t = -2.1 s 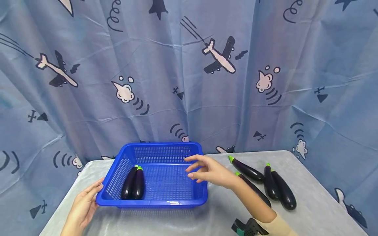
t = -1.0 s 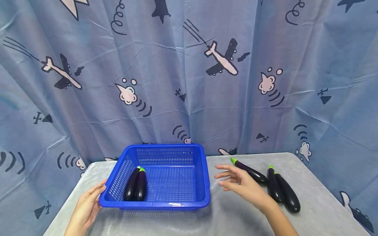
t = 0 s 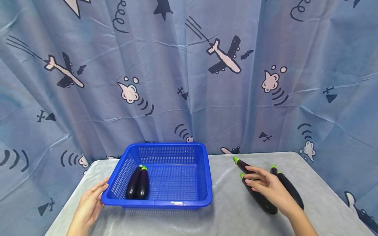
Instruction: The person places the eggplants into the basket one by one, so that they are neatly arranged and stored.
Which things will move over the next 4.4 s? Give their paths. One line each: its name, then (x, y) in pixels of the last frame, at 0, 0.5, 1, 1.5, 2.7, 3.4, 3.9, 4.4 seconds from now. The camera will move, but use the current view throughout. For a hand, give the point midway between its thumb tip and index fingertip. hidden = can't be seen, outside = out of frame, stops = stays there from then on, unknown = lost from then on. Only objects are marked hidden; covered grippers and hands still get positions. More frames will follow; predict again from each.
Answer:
dark purple eggplant: (260, 195) (260, 195) (260, 195) (260, 195) (257, 193) (255, 191) stops
right hand: (252, 173) (256, 175) (260, 177) (257, 182) (256, 186) (255, 183) stops

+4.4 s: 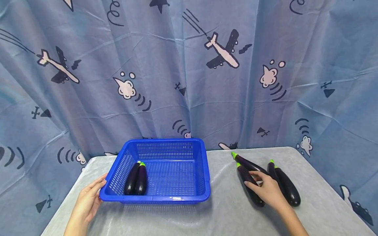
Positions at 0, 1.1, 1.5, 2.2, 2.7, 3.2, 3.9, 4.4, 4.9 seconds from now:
dark purple eggplant: (250, 186) (243, 180) (237, 175) (226, 168) (217, 164) (206, 163) (195, 160) (187, 160) (179, 161)
right hand: (253, 176) (247, 171) (241, 166) (230, 159) (222, 155) (211, 155) (199, 151) (192, 151) (184, 153)

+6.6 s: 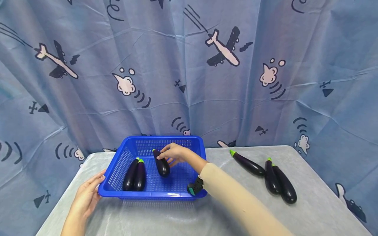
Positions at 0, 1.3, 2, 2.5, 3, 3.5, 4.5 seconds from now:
dark purple eggplant: (161, 163) (153, 174) stops
right hand: (166, 156) (157, 168) (157, 169) (157, 168) (159, 164) (159, 162) (167, 154)

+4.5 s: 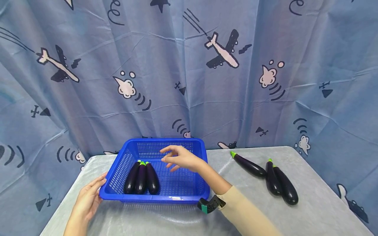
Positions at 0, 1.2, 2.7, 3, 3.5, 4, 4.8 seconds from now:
right hand: (168, 156) (213, 148) (250, 150) (252, 151) (251, 155) (249, 161) (249, 160)

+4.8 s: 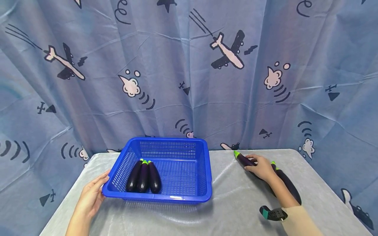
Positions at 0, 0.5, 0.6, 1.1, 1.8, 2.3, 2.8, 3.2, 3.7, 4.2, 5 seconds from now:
dark purple eggplant: (250, 165) (249, 165) (248, 164) (244, 164) (236, 163) (230, 163) (224, 161) (218, 158) (210, 158) (203, 157) (195, 158)
right hand: (251, 162) (250, 161) (249, 161) (246, 160) (237, 158) (232, 157) (226, 154) (220, 153) (212, 152) (205, 152) (198, 152)

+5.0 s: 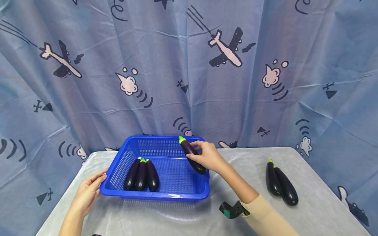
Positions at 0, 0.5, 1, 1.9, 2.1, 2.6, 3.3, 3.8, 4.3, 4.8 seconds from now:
dark purple eggplant: (193, 156) (190, 159) (184, 161) (175, 161) (175, 160) (173, 161) (165, 167) (164, 171) (164, 174) (164, 175)
right hand: (196, 150) (193, 153) (187, 155) (179, 154) (178, 154) (175, 156) (169, 163) stops

